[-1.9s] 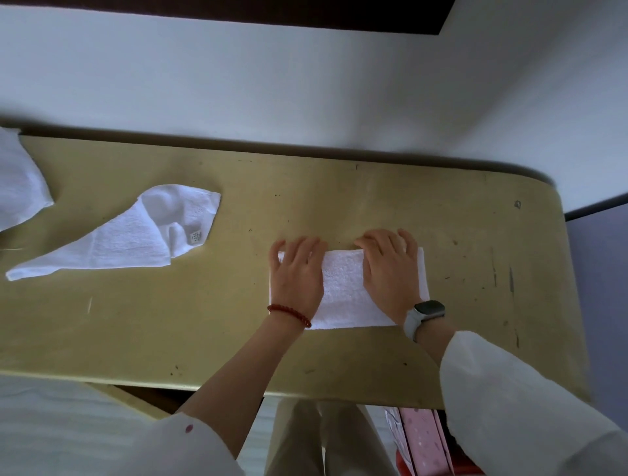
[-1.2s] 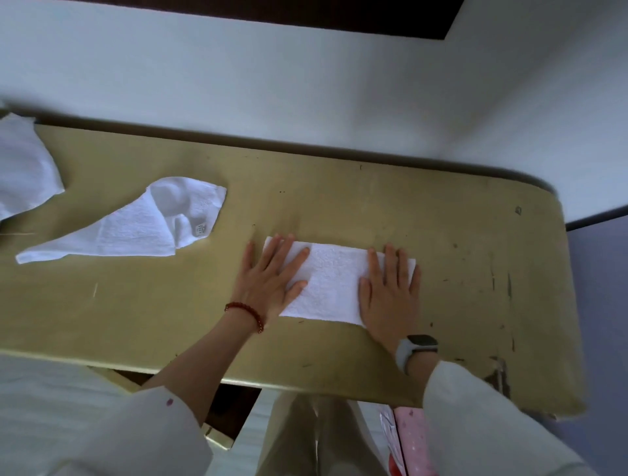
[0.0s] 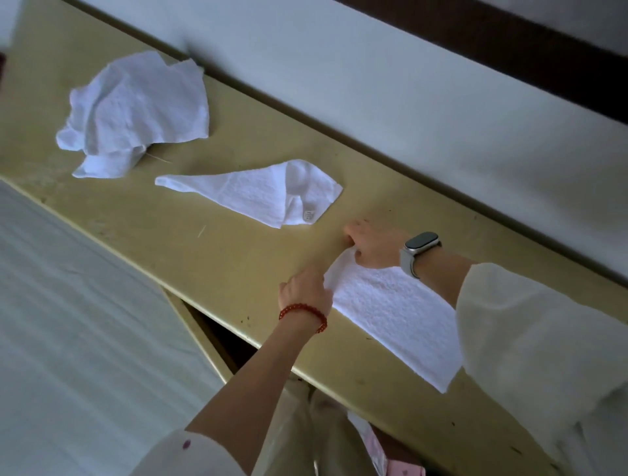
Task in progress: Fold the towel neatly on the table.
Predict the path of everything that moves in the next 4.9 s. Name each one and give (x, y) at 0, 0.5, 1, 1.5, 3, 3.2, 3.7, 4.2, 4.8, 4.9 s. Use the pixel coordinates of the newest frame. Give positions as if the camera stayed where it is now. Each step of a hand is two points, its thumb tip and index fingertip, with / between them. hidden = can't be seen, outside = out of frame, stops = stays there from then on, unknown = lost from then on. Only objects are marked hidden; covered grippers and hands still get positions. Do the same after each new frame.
white towel: (397, 312) (372, 273) (381, 292) (380, 297) (380, 291) (377, 288) (376, 289) (378, 290) (400, 275) (403, 277)
left hand: (318, 284)/(318, 277) (316, 225)/(316, 221) (355, 313)/(361, 316) (351, 333)/(358, 336) (366, 331)/(359, 334) (358, 323)/(358, 325) (333, 274)/(339, 270) (346, 297)/(353, 277) (375, 255)/(381, 227) (378, 249)/(382, 223)
right hand: (361, 249)/(353, 241) (385, 202)/(380, 201) (419, 293)/(414, 295) (422, 319)/(413, 312) (411, 311)/(396, 291) (380, 308)/(377, 281) (378, 307)/(376, 276) (381, 307)/(375, 278) (401, 312)/(397, 286) (390, 320)/(384, 293)

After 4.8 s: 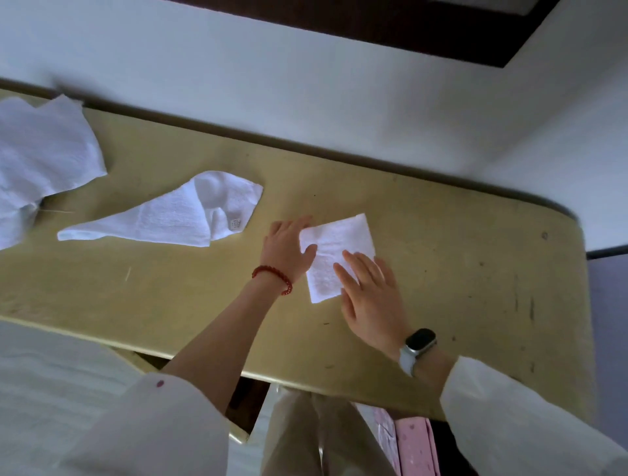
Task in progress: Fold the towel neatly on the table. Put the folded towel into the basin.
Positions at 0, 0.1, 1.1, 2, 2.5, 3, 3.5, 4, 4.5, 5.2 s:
white towel: (338, 254) (342, 255) (349, 253) (349, 250) outside hidden hidden hidden hidden hidden
left hand: (311, 242)/(310, 214) (312, 236)/(310, 210) (316, 253)/(305, 245) (319, 245)/(318, 242) (16, 303)/(46, 289) unknown
right hand: (346, 290)/(338, 266) (339, 300)/(329, 276) (368, 285)/(377, 283) (378, 234)/(368, 246) outside/(1, 245) unknown

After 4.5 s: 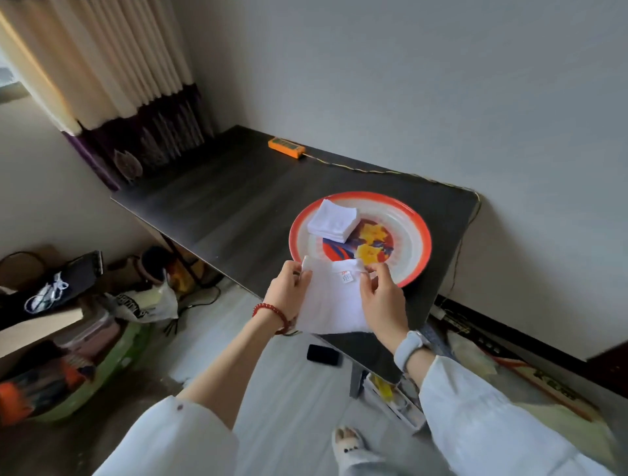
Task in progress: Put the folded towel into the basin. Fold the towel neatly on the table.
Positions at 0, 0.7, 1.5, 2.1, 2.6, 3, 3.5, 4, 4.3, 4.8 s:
white towel: (334, 296) (328, 193) (330, 200) (329, 202) (328, 203) (326, 201) (320, 196) hidden hidden hidden
left hand: (307, 268)/(305, 274) (318, 195)/(315, 199) (324, 198)/(320, 203) (324, 202)/(320, 205) (328, 210)/(332, 206) (329, 211)/(333, 200) (424, 207)/(433, 200) unknown
right hand: (363, 270)/(362, 265) (351, 198)/(351, 199) (353, 207)/(354, 208) (350, 210)/(353, 212) (338, 218)/(346, 214) (337, 213)/(344, 207) (459, 235)/(458, 233) unknown

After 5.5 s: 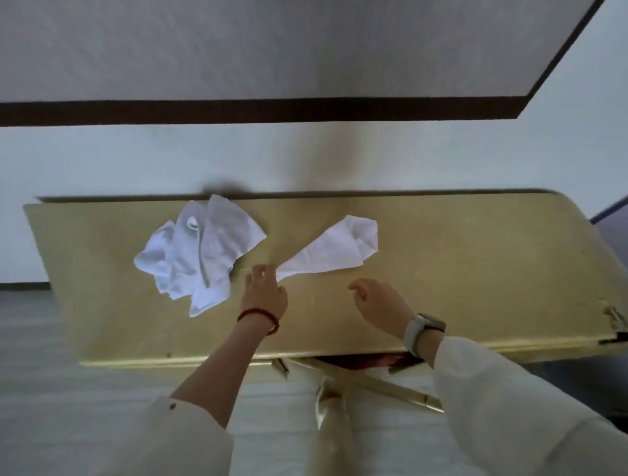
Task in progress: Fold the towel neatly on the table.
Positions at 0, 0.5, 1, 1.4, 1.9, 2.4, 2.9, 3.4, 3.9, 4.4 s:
white towel: (336, 247) (337, 243) (339, 183) (380, 184) (422, 283) (416, 277) (416, 278) (414, 279) (411, 278) (416, 272)
left hand: (277, 287)/(274, 264) (273, 237)/(280, 241) (286, 144)/(285, 148) (355, 214)/(357, 214) (387, 295)/(384, 293) (365, 254)/(362, 255) (365, 257)/(365, 255) (363, 256)/(361, 255) (409, 275)/(394, 266) (385, 283)/(373, 287)
right hand: (358, 291)/(348, 286) (299, 244)/(300, 244) (382, 130)/(382, 133) (462, 177)/(444, 182) (478, 268)/(469, 269) (458, 232)/(453, 235) (455, 234)/(454, 237) (455, 235)/(456, 233) (422, 266)/(409, 255) (423, 274)/(408, 261)

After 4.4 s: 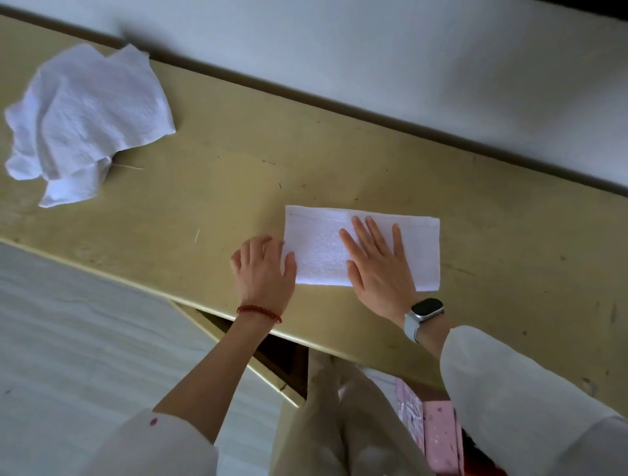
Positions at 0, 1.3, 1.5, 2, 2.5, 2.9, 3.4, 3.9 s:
white towel: (357, 248) (354, 246) (358, 246) (326, 247) (304, 266) (305, 266) (294, 263) (269, 215)
left hand: (289, 253)/(281, 249) (338, 249)/(334, 217) (331, 251)/(329, 222) (267, 238)/(259, 218) (242, 221)/(226, 213) (236, 220)/(232, 209) (226, 218)/(230, 212) (203, 186)/(198, 185)
right hand: (350, 259)/(346, 232) (368, 252)/(370, 225) (392, 248)/(391, 224) (361, 246)/(359, 226) (297, 188)/(298, 180) (288, 188)/(277, 187) (270, 190)/(276, 192) (271, 141)/(270, 143)

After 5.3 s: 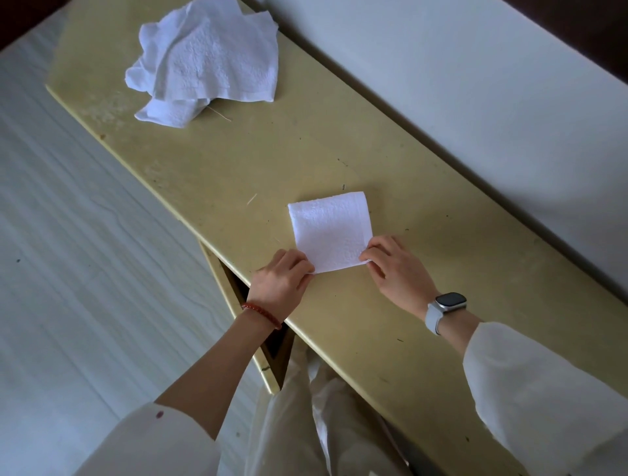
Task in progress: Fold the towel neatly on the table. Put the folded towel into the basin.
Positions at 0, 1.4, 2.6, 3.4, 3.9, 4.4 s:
white towel: (332, 232) (335, 236) (338, 210) (156, 247) outside outside
left hand: (308, 267)/(307, 272) (308, 211)/(302, 191) (302, 190)/(298, 211) (89, 221)/(101, 246) outside outside
right hand: (371, 260)/(365, 260) (357, 203)/(355, 193) (369, 193)/(379, 204) (181, 200)/(186, 211) outside outside

